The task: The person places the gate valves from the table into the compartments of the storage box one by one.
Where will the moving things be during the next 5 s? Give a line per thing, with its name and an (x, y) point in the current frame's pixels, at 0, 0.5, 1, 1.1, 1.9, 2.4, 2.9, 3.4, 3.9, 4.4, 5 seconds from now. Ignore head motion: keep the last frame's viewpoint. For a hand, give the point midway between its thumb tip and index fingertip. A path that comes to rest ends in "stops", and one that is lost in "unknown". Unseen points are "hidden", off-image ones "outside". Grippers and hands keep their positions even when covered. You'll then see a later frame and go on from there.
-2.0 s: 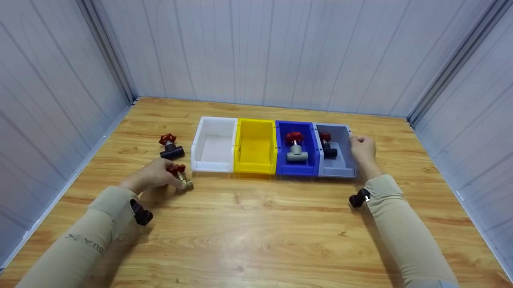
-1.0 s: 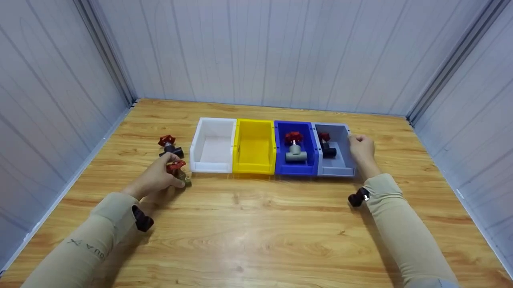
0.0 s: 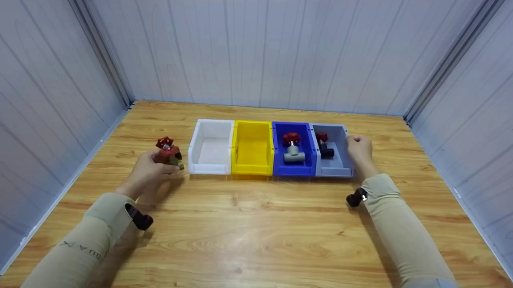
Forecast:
brass gate valve with red handwheel: (172, 159) (171, 148) (173, 140) (174, 139) (186, 133) (192, 132) (199, 130) (206, 129) (215, 129) (224, 128) (234, 130)
left hand: (176, 160) (175, 150) (176, 139) (177, 138) (188, 132) (193, 131) (200, 129) (208, 128) (217, 128) (226, 127) (235, 128)

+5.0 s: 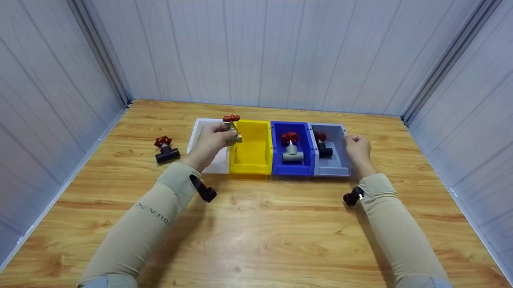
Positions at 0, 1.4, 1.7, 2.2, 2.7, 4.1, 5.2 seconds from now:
brass gate valve with red handwheel: (233, 130) (254, 132) (256, 133) (258, 135) (258, 136) (259, 141) (261, 144)
left hand: (234, 128) (255, 128) (256, 129) (258, 131) (259, 133) (253, 140) (256, 142)

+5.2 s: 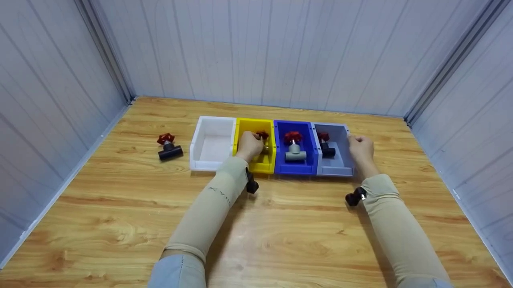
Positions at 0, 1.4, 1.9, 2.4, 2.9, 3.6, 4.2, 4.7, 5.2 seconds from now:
left hand: (259, 141) (256, 131) (253, 128) (241, 124) (222, 120) (197, 121) (184, 122) (182, 123) (171, 126)

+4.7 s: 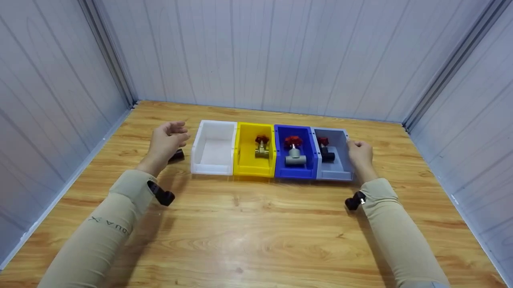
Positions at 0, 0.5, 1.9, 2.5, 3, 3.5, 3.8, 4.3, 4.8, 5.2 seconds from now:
dark gray gate valve with red handwheel: (173, 153) (173, 153) (171, 150) (171, 150) (172, 150) (172, 150) (172, 149) (172, 148) (167, 133) hidden
left hand: (184, 127) (173, 130) (170, 148) (169, 150) (170, 148) (171, 149) (172, 150) (173, 147) (168, 132) unknown

